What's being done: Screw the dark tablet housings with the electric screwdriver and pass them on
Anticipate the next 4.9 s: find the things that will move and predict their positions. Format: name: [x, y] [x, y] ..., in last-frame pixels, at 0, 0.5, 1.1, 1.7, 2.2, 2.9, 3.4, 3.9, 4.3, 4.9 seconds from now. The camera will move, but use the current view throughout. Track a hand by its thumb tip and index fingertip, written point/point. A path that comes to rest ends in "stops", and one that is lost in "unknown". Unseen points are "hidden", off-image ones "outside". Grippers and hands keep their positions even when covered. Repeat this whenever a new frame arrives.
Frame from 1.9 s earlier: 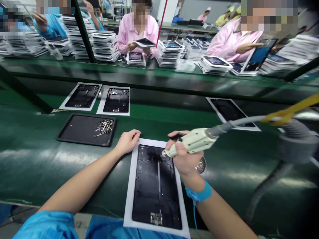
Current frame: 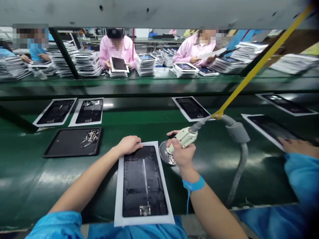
cream electric screwdriver: [185, 138] [183, 141] [183, 142] [156, 151] [154, 153] [181, 145] [185, 144] stops
dark tablet housing on white sheet: [144, 181] [141, 148] [141, 147] [135, 147] [135, 147] [143, 149] [138, 132] [118, 108] stops
dark tablet housing on white sheet: [90, 112] [90, 112] [90, 112] [90, 112] [90, 112] [90, 112] [90, 112] [90, 112] [64, 107] [62, 107]
left hand: [142, 145]/[139, 146] [138, 124]/[137, 127] [138, 125]/[137, 127] [139, 125]/[138, 127] [137, 123]/[137, 121] [124, 149]/[121, 151] [118, 126]/[117, 129] [106, 110]/[105, 112] [68, 126]/[71, 125] [68, 118]/[71, 118]
right hand: [170, 137]/[171, 134] [169, 141]/[170, 138] [169, 141]/[171, 138] [144, 157]/[144, 147] [138, 158]/[141, 151] [168, 145]/[168, 141] [169, 144]/[169, 140] [171, 143]/[170, 140] [170, 142]/[169, 139] [170, 140]/[169, 139]

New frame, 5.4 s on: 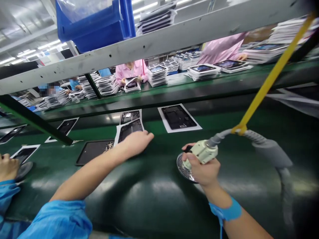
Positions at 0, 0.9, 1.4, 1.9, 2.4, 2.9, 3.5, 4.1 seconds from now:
dark tablet housing on white sheet: [130, 133] [168, 201] [167, 204] stops
left hand: [142, 140]/[148, 141] [163, 205]/[163, 202] [102, 150]/[103, 150] [107, 146]/[106, 148] [112, 142]/[112, 141] [141, 162]/[143, 164] [149, 176]/[146, 164] [142, 162]/[146, 161]

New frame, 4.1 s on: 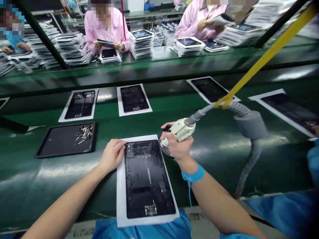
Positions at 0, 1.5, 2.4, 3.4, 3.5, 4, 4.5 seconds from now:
cream electric screwdriver: [180, 131] [130, 131] [190, 129] [192, 129] [184, 136] [157, 152] [171, 143]
dark tablet housing on white sheet: [147, 178] [147, 178] [143, 159] [140, 144] stops
left hand: [124, 147]/[128, 144] [122, 145]/[127, 147] [138, 127]/[136, 130] [134, 117]/[134, 121] [135, 117]/[135, 121] [135, 118]/[136, 120] [125, 122]/[122, 122]
right hand: [165, 133]/[165, 130] [116, 138]/[120, 133] [173, 129]/[174, 125] [175, 128]/[177, 125] [169, 136]/[170, 130] [141, 159]/[141, 147] [157, 147]/[155, 138]

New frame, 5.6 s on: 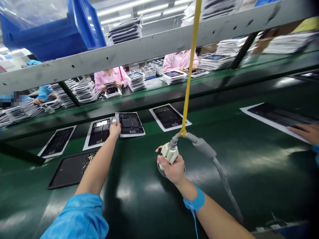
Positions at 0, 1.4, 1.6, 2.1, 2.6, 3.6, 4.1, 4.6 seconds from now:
dark tablet housing on white sheet: [131, 123] [101, 132] stops
dark tablet housing on white sheet: [99, 133] [143, 201] [145, 204] [147, 210] stops
left hand: [118, 125]/[120, 128] outside outside [83, 171]/[82, 175] [80, 175]/[82, 177] [123, 172]/[126, 174] [124, 174]/[125, 176] [126, 179]/[128, 173]

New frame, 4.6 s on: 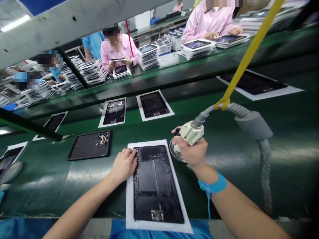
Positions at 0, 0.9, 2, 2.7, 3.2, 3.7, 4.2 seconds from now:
cream electric screwdriver: [190, 133] [192, 134] [167, 134] [137, 138] [167, 129] [199, 133] [196, 133]
dark tablet housing on white sheet: [156, 184] [156, 184] [156, 184] [156, 184] [156, 184] [152, 183] [149, 157]
left hand: [135, 157]/[137, 153] [136, 147]/[136, 150] [137, 145]/[140, 147] [136, 142]/[139, 145] [136, 144]/[139, 146] [149, 146]/[147, 148] [147, 129]/[146, 131]
right hand: [174, 136]/[175, 133] [175, 136]/[179, 133] [156, 136]/[160, 130] [127, 140]/[132, 135] [154, 131]/[158, 125] [181, 134]/[186, 129] [180, 133]/[183, 129]

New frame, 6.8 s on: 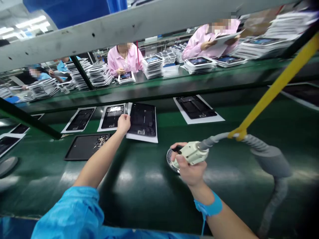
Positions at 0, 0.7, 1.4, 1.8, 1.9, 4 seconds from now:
dark tablet housing on white sheet: [143, 120] [140, 111] stops
dark tablet housing on white sheet: [113, 117] [110, 116] [131, 135] [148, 184] [150, 185] [152, 172]
left hand: [128, 117]/[129, 118] [111, 129]/[114, 128] [136, 153]/[140, 154] [166, 236]/[170, 235] [165, 238]/[169, 233] [96, 145]/[98, 145]

